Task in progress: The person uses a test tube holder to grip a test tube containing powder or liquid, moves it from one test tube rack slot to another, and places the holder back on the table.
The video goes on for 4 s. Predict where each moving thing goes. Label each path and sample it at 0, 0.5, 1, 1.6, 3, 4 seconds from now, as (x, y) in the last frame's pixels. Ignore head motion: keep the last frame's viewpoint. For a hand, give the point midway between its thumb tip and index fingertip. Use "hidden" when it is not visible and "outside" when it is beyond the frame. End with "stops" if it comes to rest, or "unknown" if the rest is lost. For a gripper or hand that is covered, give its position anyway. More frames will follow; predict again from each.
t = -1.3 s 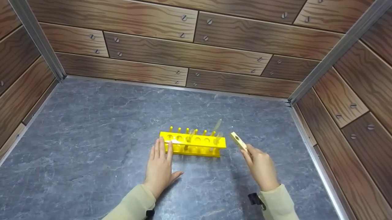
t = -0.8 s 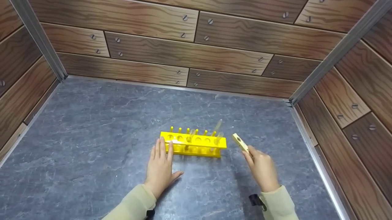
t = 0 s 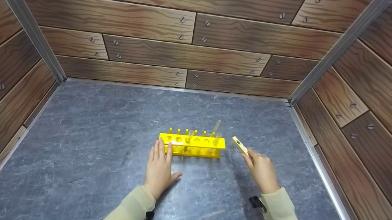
wooden test tube holder: (241, 146) (241, 147) (241, 149) (241, 152) (239, 158) (240, 159)
right hand: (248, 156) (247, 157) (248, 160) (248, 161) (247, 167) (246, 168)

